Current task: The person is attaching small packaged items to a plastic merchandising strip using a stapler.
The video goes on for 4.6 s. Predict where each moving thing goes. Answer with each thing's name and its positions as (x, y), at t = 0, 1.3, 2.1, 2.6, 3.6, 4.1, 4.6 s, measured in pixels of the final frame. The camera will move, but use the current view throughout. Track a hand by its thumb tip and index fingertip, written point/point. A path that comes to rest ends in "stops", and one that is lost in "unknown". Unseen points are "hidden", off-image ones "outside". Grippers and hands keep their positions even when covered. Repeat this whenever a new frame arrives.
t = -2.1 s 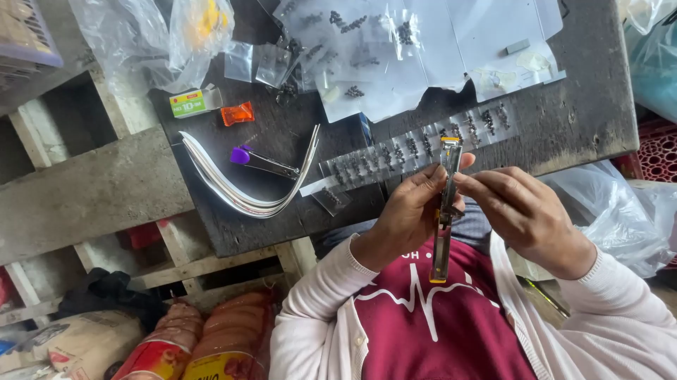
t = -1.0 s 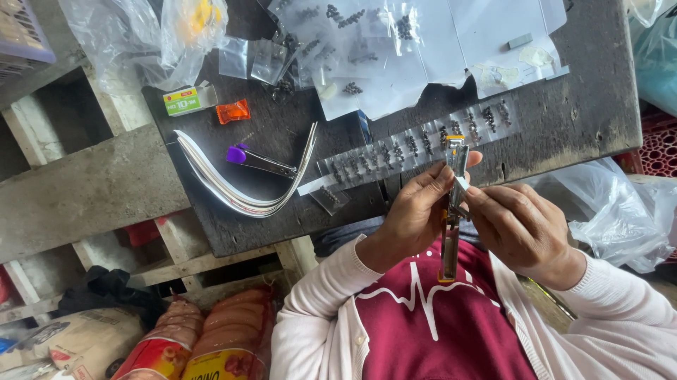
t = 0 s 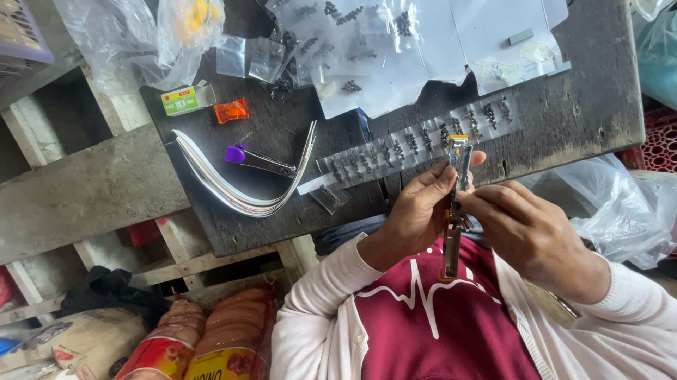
yellow and metal stapler: (455, 208) (498, 240) (484, 220) (498, 232) outside outside outside
left hand: (452, 169)/(480, 156) (470, 196)/(492, 179) (454, 192)/(470, 157) (474, 220)/(474, 170) (426, 253)/(443, 233) (249, 283)/(265, 255) (227, 183)/(221, 160)
right hand: (477, 219)/(463, 197) (503, 213)/(504, 202) (497, 226)/(494, 206) (503, 257)/(502, 208) outside (555, 75)/(565, 60) unknown

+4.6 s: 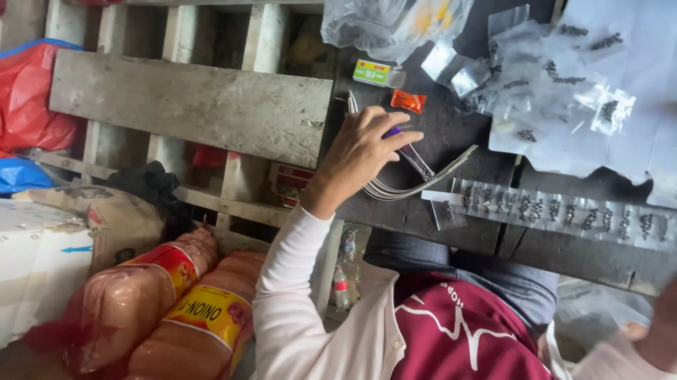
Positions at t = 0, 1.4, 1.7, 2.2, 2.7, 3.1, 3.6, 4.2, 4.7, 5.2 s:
purple and metal stapler: (409, 153) (513, 233) (519, 242) (526, 241) (534, 233) (517, 255) (518, 252) (523, 250) (522, 257) (525, 267)
left hand: (395, 155)/(415, 135) (518, 241)/(522, 218) (520, 247)/(526, 224) (528, 242)/(546, 227) (457, 220)/(508, 230) (532, 244)/(544, 240) (536, 247)/(550, 236) (538, 249)/(551, 232) (537, 243)/(551, 238) (541, 246)/(554, 251)

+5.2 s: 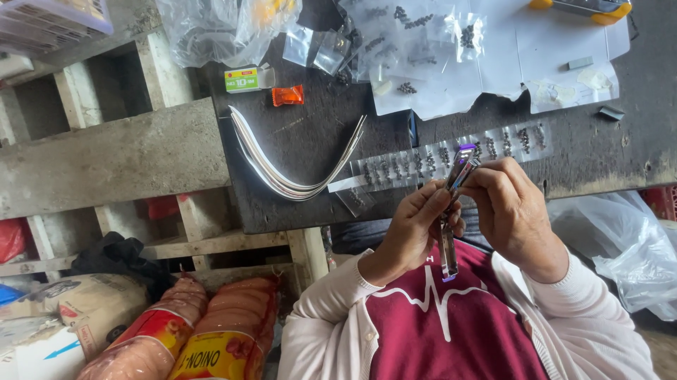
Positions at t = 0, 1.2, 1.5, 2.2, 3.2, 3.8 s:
purple and metal stapler: (449, 211) (455, 207) (456, 212) (452, 204) (476, 202) (482, 206)
short strip of staples: (610, 113) (610, 113) (610, 113) (610, 113) (613, 121) (536, 195)
left hand: (445, 190)/(459, 191) (453, 196)/(472, 195) (455, 197)/(474, 197) (448, 190)/(464, 190) (473, 187)/(492, 186) (478, 188)/(499, 189)
right hand: (461, 182)/(466, 179) (486, 160)/(489, 157) (482, 173)/(488, 167) (467, 191)/(474, 181) (601, 110)/(618, 107) (535, 183)/(538, 174)

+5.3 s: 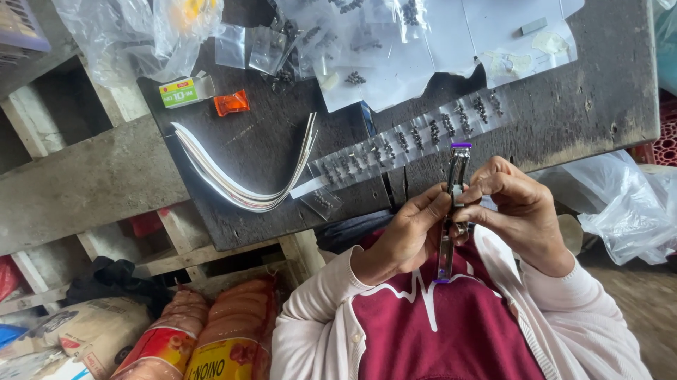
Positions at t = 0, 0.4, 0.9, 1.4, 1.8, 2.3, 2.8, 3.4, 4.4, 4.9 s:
purple and metal stapler: (452, 213) (453, 213) (457, 220) (489, 246) (487, 246) (487, 240) (476, 236) (452, 195) (255, 216) (241, 143)
left hand: (446, 197)/(465, 193) (447, 195)/(469, 192) (454, 200)/(474, 194) (471, 216)/(491, 202) (476, 222)/(496, 200) (483, 231)/(507, 203) (478, 223)/(494, 198) (429, 215)/(434, 191) (250, 266)/(216, 213) (251, 173)/(206, 138)
right hand: (458, 218)/(464, 201) (474, 240)/(466, 202) (466, 227)/(480, 209) (495, 209)/(494, 195) (496, 213)/(495, 194) (499, 223)/(503, 171) (488, 221)/(505, 157) (452, 242)/(461, 194) (291, 278)/(273, 229) (357, 276)/(344, 257)

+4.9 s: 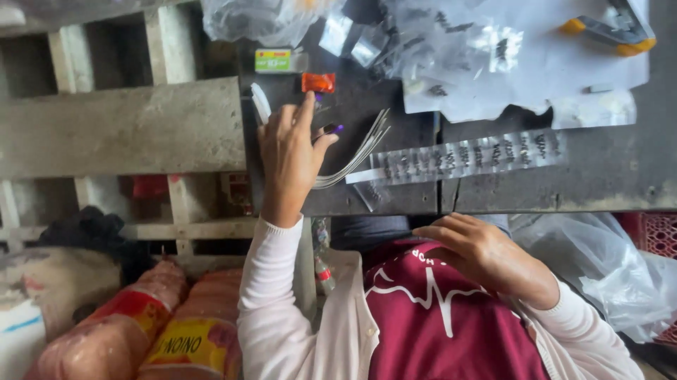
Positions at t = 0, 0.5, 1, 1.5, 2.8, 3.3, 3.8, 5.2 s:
purple and metal stapler: (320, 118) (308, 128) stops
merchandising strip with attached packets: (460, 159) (460, 159) (460, 159) (460, 159) (458, 158) (437, 156) (511, 147) (492, 123)
small clear packet of dark bits: (371, 193) (371, 193) (388, 218) (475, 192) (452, 192) (486, 154) outside (536, 35)
left hand: (334, 142)/(312, 98) (334, 190)/(326, 173) (378, 229)/(376, 199) (498, 199)/(492, 189) (360, 192)/(356, 178) (383, 177)/(381, 180) (618, 112)/(647, 70) (538, 51)/outside
right hand: (425, 252)/(415, 233) (373, 219)/(363, 204) (394, 226)/(391, 222) (502, 195)/(502, 192) (441, 205)/(446, 183) (486, 167)/(487, 161) outside (590, 14)/(594, 8)

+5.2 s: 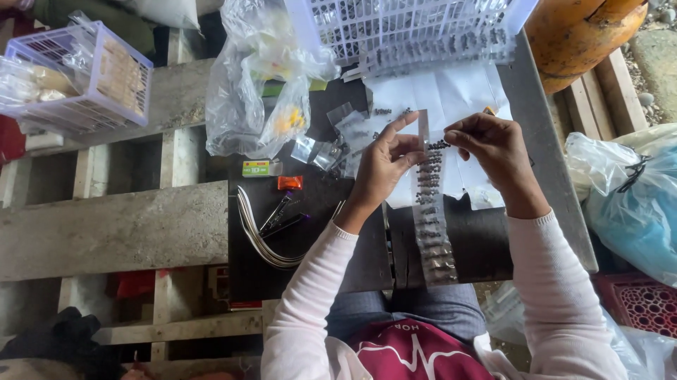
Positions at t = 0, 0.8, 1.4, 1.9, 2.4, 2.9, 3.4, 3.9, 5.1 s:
left hand: (426, 156)/(414, 111) (430, 139)/(431, 131) (447, 148)/(444, 139) (450, 160)/(444, 136) (443, 144)/(442, 135) (431, 137)/(434, 137) (432, 138)/(435, 138) (424, 130)/(435, 135) (427, 135)/(427, 134)
right hand: (447, 135)/(450, 132) (449, 131)/(455, 127) (447, 136)/(451, 131) (446, 131)/(453, 130) (446, 134)/(453, 132) (447, 132)/(449, 131) (450, 133)/(449, 135) (445, 134)/(448, 133) (460, 124)/(453, 131)

